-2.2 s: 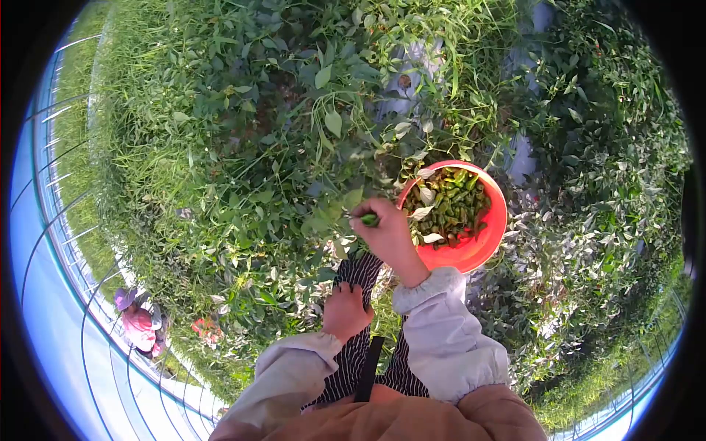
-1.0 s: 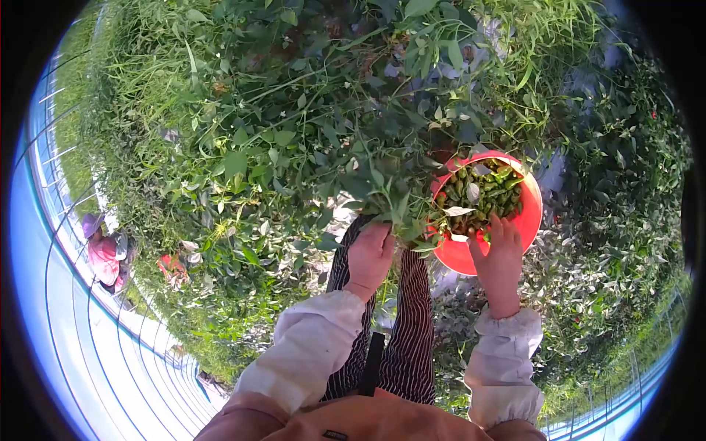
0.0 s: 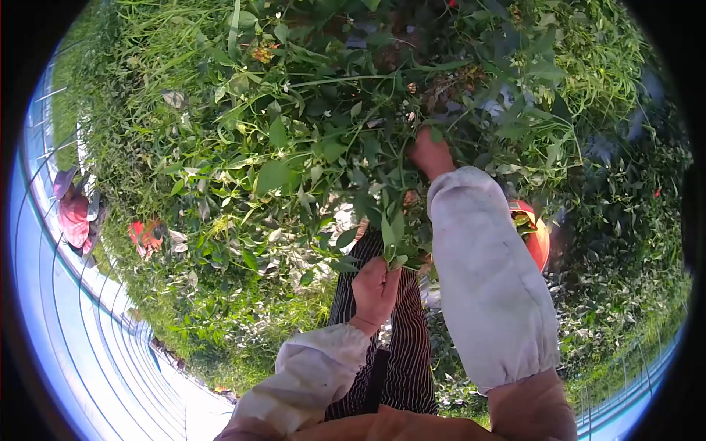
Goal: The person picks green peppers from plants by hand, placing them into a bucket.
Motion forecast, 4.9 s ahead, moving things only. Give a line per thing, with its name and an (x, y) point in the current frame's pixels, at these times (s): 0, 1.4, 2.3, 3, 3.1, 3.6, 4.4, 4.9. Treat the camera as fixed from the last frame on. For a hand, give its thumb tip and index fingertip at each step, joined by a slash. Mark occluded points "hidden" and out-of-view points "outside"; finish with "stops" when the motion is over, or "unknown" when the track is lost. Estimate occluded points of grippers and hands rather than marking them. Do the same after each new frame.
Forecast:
left hand: (397, 265)/(393, 271) (363, 252)/(365, 251) (353, 248)/(360, 251) (364, 250)/(367, 250) (380, 252)/(381, 250) (445, 215)/(451, 218) (449, 206)/(453, 206) (479, 216)/(468, 214)
right hand: (406, 145)/(417, 139) (487, 225)/(490, 215) (416, 210)/(418, 200) (506, 191)/(520, 184) (489, 200)/(497, 199) (438, 250)/(442, 230) (467, 246)/(472, 233) (481, 254)/(492, 237)

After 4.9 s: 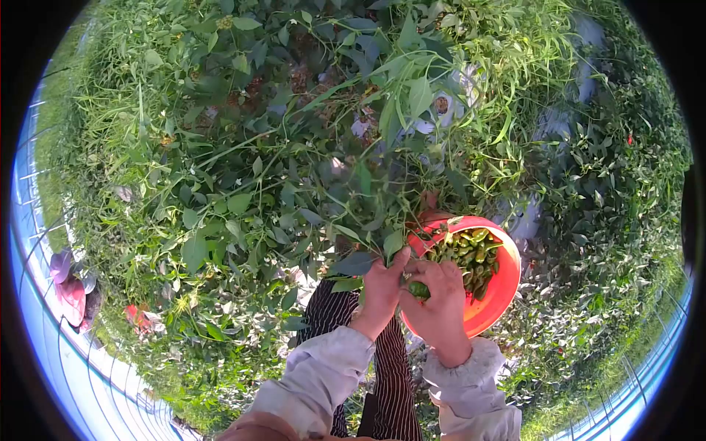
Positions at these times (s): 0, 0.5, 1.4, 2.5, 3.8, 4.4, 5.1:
orange plastic bucket: (466, 273) (466, 273) (466, 273) (466, 273) (453, 279) (488, 301) (495, 369)
left hand: (408, 250)/(402, 251) (381, 239)/(383, 244) (336, 257)/(342, 251) (387, 238)/(394, 232) (406, 238)/(415, 244) (334, 229)/(339, 224) (215, 408)/(216, 398)
right hand: (409, 293)/(416, 272) (514, 235)/(519, 218) (318, 166)/(319, 141) (374, 154)/(382, 159) (442, 314)/(428, 300) (450, 348)/(445, 355) (501, 376)/(499, 367)

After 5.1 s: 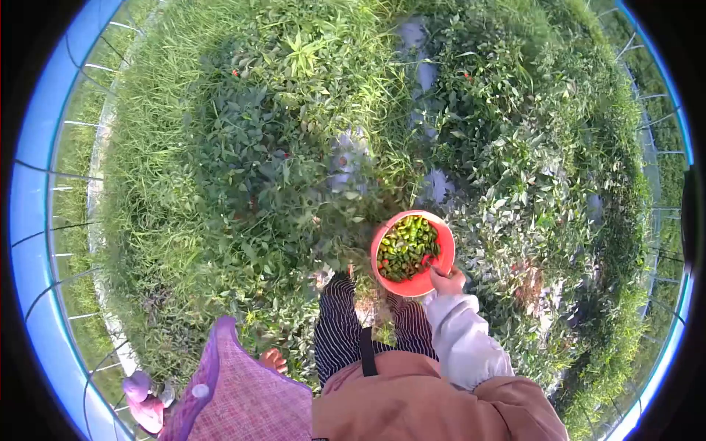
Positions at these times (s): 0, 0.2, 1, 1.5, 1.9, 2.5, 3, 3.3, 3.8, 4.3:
orange plastic bucket: (413, 254) (444, 269) (499, 330) (507, 273) (508, 221) (500, 143) (479, 99) (461, 75) (437, 36) (415, 34)
left hand: (274, 354)/(275, 351) (283, 376)/(282, 381) (291, 336)/(292, 332) (289, 313)/(288, 310) (268, 281)/(272, 282) (260, 161)/(263, 162) (299, 202)/(304, 207) (276, 183)/(281, 186) (272, 140)/(276, 145) (332, 85)/(336, 95)
right hand: (441, 265)/(442, 264) (486, 292)/(490, 292) (528, 351)/(528, 357) (535, 310)/(536, 315) (523, 221)/(528, 225) (487, 120)/(493, 122) (477, 55)/(482, 55) (466, 37)/(469, 36) outside outside

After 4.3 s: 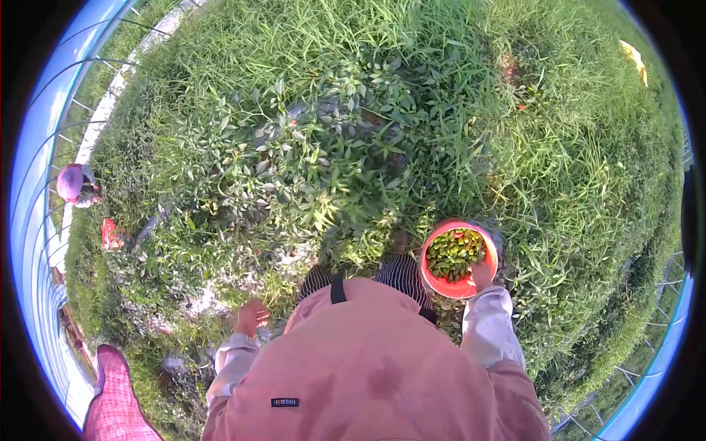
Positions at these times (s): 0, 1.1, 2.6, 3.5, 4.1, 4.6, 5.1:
orange plastic bucket: (459, 259) (456, 238) (463, 247) stops
left hand: (256, 301)/(258, 300) (334, 170)/(333, 165) (308, 192)/(310, 186) (293, 228)/(289, 227) (316, 225)/(309, 226) (319, 220)/(318, 223) (278, 202)/(275, 203)
right hand: (470, 266)/(470, 264) (465, 251)/(469, 248) (387, 212)/(383, 208) (313, 185)/(311, 181) (316, 182)/(309, 180) (281, 206)/(275, 204) (292, 215)/(289, 218)

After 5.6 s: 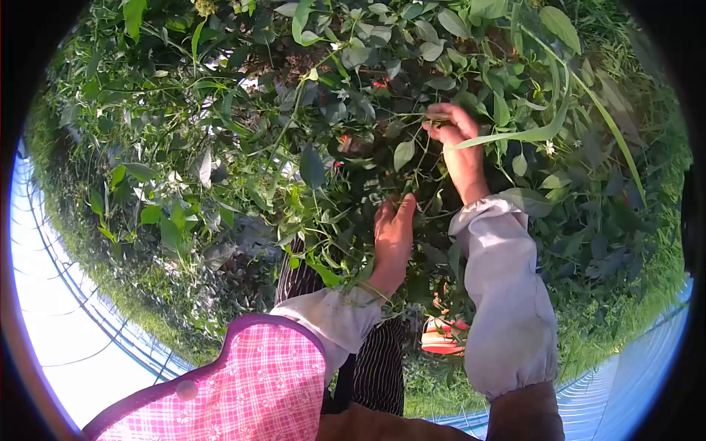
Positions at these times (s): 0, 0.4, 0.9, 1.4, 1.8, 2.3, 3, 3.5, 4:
handful of green peppers: hidden hidden hidden hidden hidden (479, 31) (466, 88) hidden hidden
left hand: (404, 197)/(397, 197) (414, 201)/(400, 187) (408, 169)/(394, 146) (390, 151)/(373, 132) (396, 124)/(387, 107) (422, 72)/(407, 58) (502, 90)/(465, 68) (492, 95)/(501, 94) (463, 103)/(468, 83)
right hand: (438, 130)/(434, 112) (390, 155)/(393, 130) (446, 100)/(451, 92) (388, 98)/(385, 95) (496, 27)/(452, 21) outside (513, 40)/(468, 33) (529, 86)/(507, 69) (499, 52)/(489, 34)

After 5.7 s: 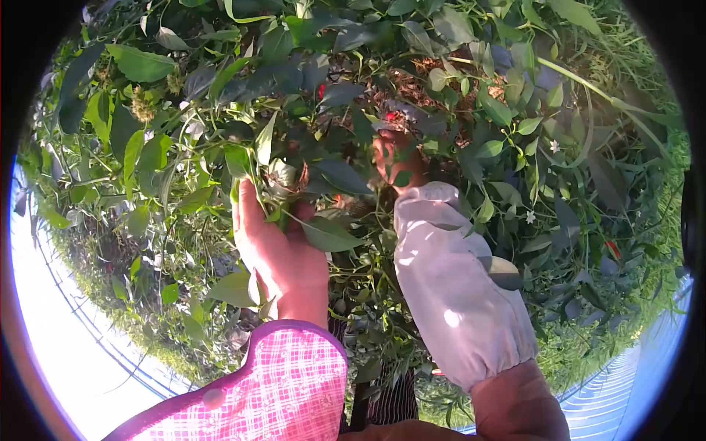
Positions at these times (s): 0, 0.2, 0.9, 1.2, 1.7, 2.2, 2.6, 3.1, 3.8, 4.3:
handful of green peppers: hidden hidden (313, 228) (432, 365) (447, 325) (425, 269) (362, 251) (366, 254) (388, 249) (391, 254)
green pepper: hidden hidden (451, 268) (518, 345) hidden hidden hidden hidden hidden hidden
small stubby green pepper: hidden hidden hidden hidden hidden hidden hidden hidden (463, 148) (431, 161)
left hand: (242, 184)/(254, 172) (235, 194)/(252, 181) (273, 222)/(271, 181) (400, 359)/(438, 340) (468, 363)/(487, 331) (421, 245)/(435, 242) (323, 222)/(365, 235) (341, 226)/(372, 243) (365, 223)/(389, 218) (372, 228)/(394, 225)
right hand: (375, 150)/(375, 140) (382, 177)/(383, 170) (436, 256)/(443, 236) (548, 330)/(529, 310) (481, 331)/(459, 300) (456, 245)/(453, 238) (472, 187)/(463, 183) (428, 183)/(423, 156) (481, 126)/(463, 122) (458, 157)/(434, 157)

